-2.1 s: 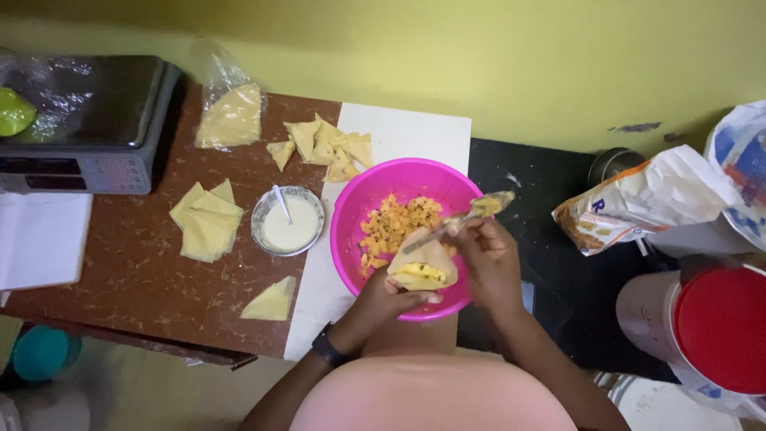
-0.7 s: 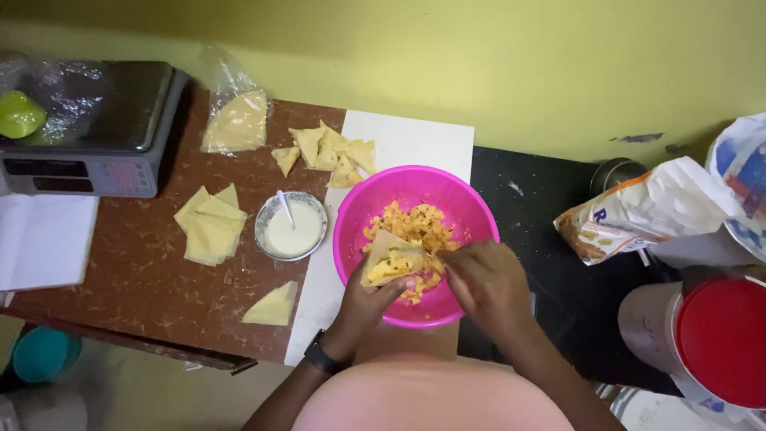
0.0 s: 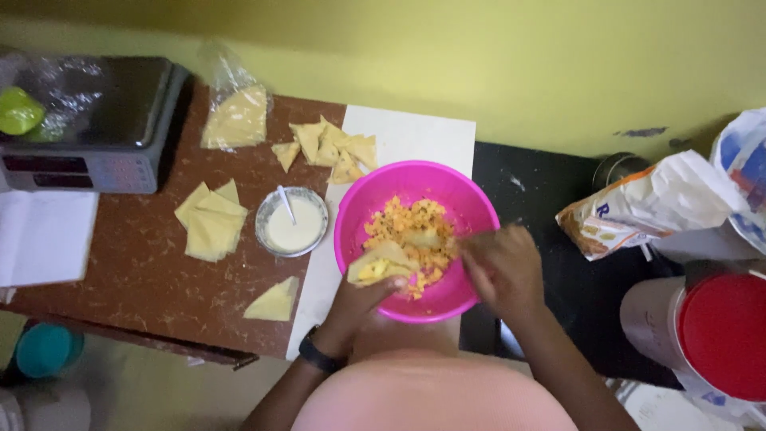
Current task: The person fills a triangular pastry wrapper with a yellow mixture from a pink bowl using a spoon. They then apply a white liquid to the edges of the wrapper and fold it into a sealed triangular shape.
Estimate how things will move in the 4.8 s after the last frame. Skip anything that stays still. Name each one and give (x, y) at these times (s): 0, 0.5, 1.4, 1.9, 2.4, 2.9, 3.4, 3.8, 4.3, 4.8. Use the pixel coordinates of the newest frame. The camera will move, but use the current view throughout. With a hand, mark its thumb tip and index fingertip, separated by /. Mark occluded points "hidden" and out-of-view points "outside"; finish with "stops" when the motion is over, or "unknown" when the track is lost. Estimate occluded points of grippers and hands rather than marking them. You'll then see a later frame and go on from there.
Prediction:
metal spoon: (450, 242) (427, 278) (429, 279) (439, 253) (488, 225) (430, 297) (473, 246) (458, 243) (451, 245) (457, 237)
pastry wrapper with yellow filling: (382, 266) (376, 258) (383, 260) (402, 266) (401, 263) (415, 260) (407, 258) (407, 264) (411, 262) (404, 261)
left hand: (410, 286)/(400, 250) (401, 286)/(391, 256) (406, 277)/(392, 244) (423, 287)/(409, 247) (426, 281)/(405, 239) (429, 274)/(418, 240) (427, 271)/(410, 233) (424, 277)/(413, 242) stops
right hand: (467, 253)/(457, 246) (438, 296)/(441, 295) (440, 278)/(431, 269) (444, 264)/(436, 252) (483, 239)/(488, 237) (429, 296)/(423, 290) (471, 250)/(475, 260) (458, 243)/(459, 247) (451, 246)/(452, 249) (459, 237)/(460, 243)

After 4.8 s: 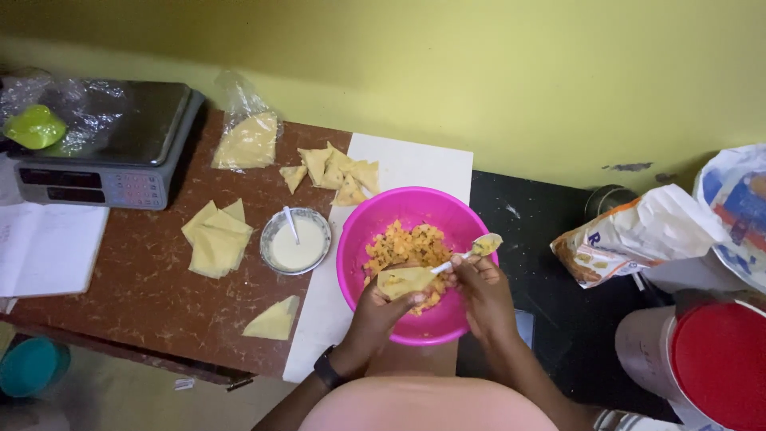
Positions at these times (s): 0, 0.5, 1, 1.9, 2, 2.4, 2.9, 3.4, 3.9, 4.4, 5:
metal spoon: (455, 261) (443, 278) (445, 280) stops
pastry wrapper with yellow filling: (405, 281) (383, 262) (392, 285) (390, 325) (379, 327) (345, 338) (330, 330) (291, 321) (285, 315) (268, 317) (232, 296)
left hand: (422, 294)/(417, 264) (389, 262)/(392, 245) (400, 298)/(400, 267) (390, 332)/(402, 302) (379, 337)/(391, 310) (346, 345)/(363, 314) (322, 342)/(339, 312) (293, 336)/(313, 312) (294, 328)/(312, 304) (277, 323)/(293, 305) (219, 297)/(244, 281)
right hand: (457, 260)/(458, 265) (449, 277)/(447, 275) (431, 298)/(421, 271) (415, 352)/(418, 324) (401, 357)/(405, 327) (374, 342)/(381, 309) (348, 306)/(361, 275) (314, 335)/(318, 305) (298, 328)/(306, 292) (278, 314)/(283, 280) (281, 270)/(280, 256)

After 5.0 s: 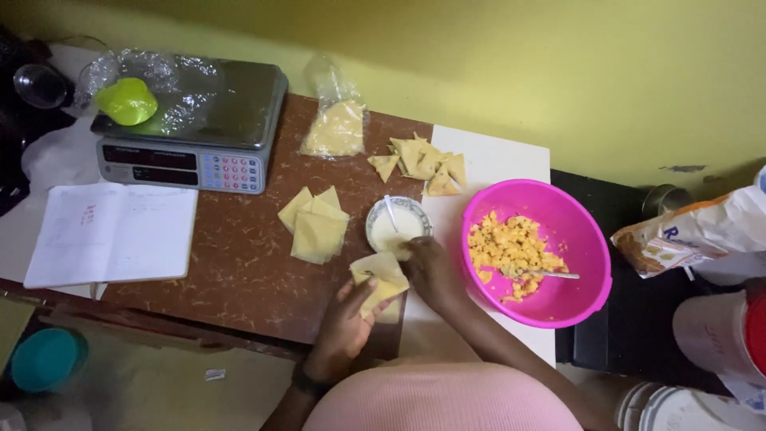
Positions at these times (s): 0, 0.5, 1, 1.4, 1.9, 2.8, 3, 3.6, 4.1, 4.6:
pastry wrapper with yellow filling: (379, 279) (365, 269) (384, 267) (388, 269) (399, 281) (409, 293) (410, 297) (415, 298) stops
left hand: (374, 279)/(383, 265) (359, 268)/(365, 253) (381, 267)/(384, 252) (383, 272)/(387, 255) (395, 284)/(402, 266) (402, 294)/(415, 276) (404, 299)/(420, 277) (410, 301)/(419, 280) (412, 302)/(424, 286) (415, 304)/(424, 289)
right hand: (410, 255)/(406, 242) (392, 246)/(403, 252) (439, 248)/(413, 258) (450, 252)/(426, 269) (462, 250)/(426, 255) (475, 255)/(428, 266) (483, 253)/(441, 268) (465, 280)/(426, 269) (446, 294)/(422, 265) (430, 310)/(408, 270)

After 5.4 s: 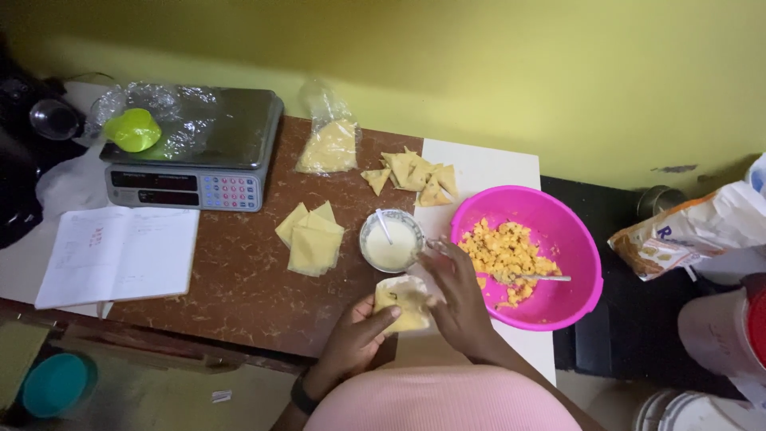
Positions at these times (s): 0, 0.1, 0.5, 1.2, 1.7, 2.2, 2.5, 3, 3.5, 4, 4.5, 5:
pastry wrapper with yellow filling: (402, 304) (402, 302) (398, 297) (387, 287) (396, 289) (392, 289) (391, 291) (389, 291) (382, 293) (396, 286) stops
left hand: (398, 309)/(407, 292) (392, 306)/(403, 287) (392, 300)/(397, 278) (381, 286)/(389, 262) (384, 285)/(391, 267) (377, 282)/(387, 270) (373, 279)/(381, 274) (370, 279)/(380, 271) (370, 273)/(383, 271) (380, 275)/(391, 264) (369, 278)/(383, 266) (379, 278)/(388, 270)
right hand: (427, 299)/(411, 265) (426, 303)/(411, 268) (415, 277)/(416, 254) (419, 299)/(412, 282) (404, 293)/(415, 261) (400, 298)/(406, 271) (399, 300)/(400, 273) (402, 300)/(397, 272) (401, 304)/(386, 277) (393, 299)/(404, 266) (403, 287)/(414, 253) (404, 290)/(412, 253)

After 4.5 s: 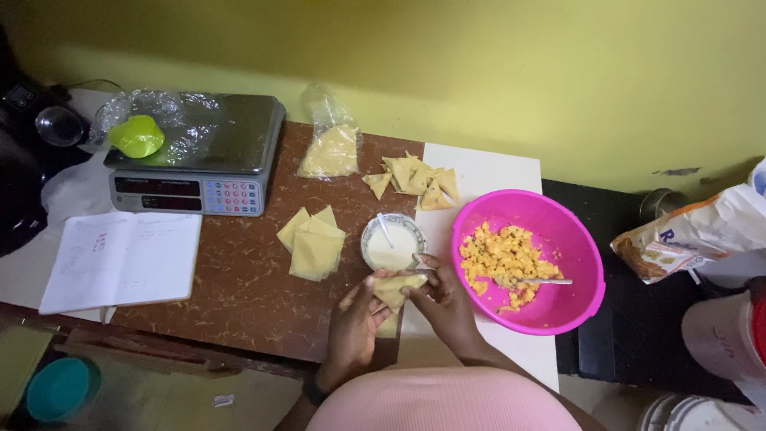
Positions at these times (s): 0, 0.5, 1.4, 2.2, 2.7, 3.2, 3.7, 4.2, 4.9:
pastry wrapper with yellow filling: (396, 290) (395, 293) (398, 297) (392, 312) (395, 289) (402, 286) (398, 257) (392, 178) (391, 189)
left hand: (370, 282)/(384, 270) (381, 283)/(390, 275) (389, 287)/(392, 276) (380, 286)/(387, 281) (379, 298)/(396, 283) (402, 306)/(402, 295) (399, 271)/(397, 260) (371, 180)/(375, 175) (386, 321)/(379, 306)
right hand: (405, 292)/(416, 257) (405, 294)/(414, 257) (397, 301)/(402, 271) (395, 310)/(394, 275) (405, 294)/(409, 265) (403, 295)/(406, 262) (424, 270)/(417, 246) (450, 270)/(453, 246) (427, 283)/(424, 266)

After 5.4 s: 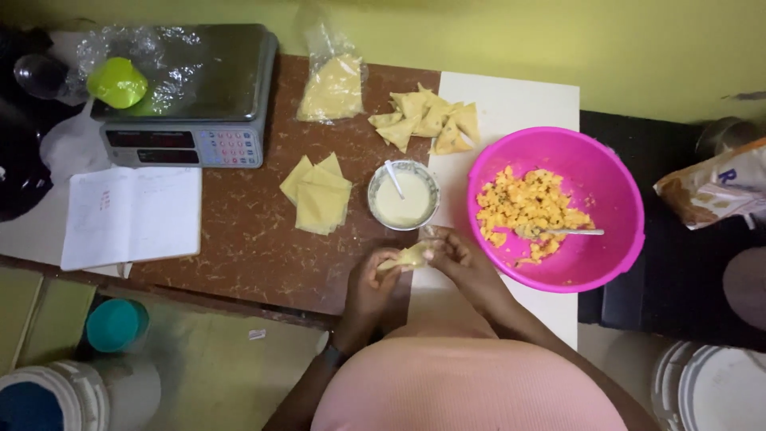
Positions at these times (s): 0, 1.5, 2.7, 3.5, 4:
empty triangular pastry wrapper: (409, 256) (421, 244) (435, 263) (440, 248) (427, 247)
left hand: (403, 267)/(399, 257) (408, 238)/(406, 227) (430, 263)/(444, 239) (427, 259)/(421, 223) (431, 248)/(417, 242)
right hand: (426, 254)/(427, 232) (445, 241)/(447, 232) (446, 236)/(447, 214) (458, 227)/(448, 209) (447, 238)/(438, 217)

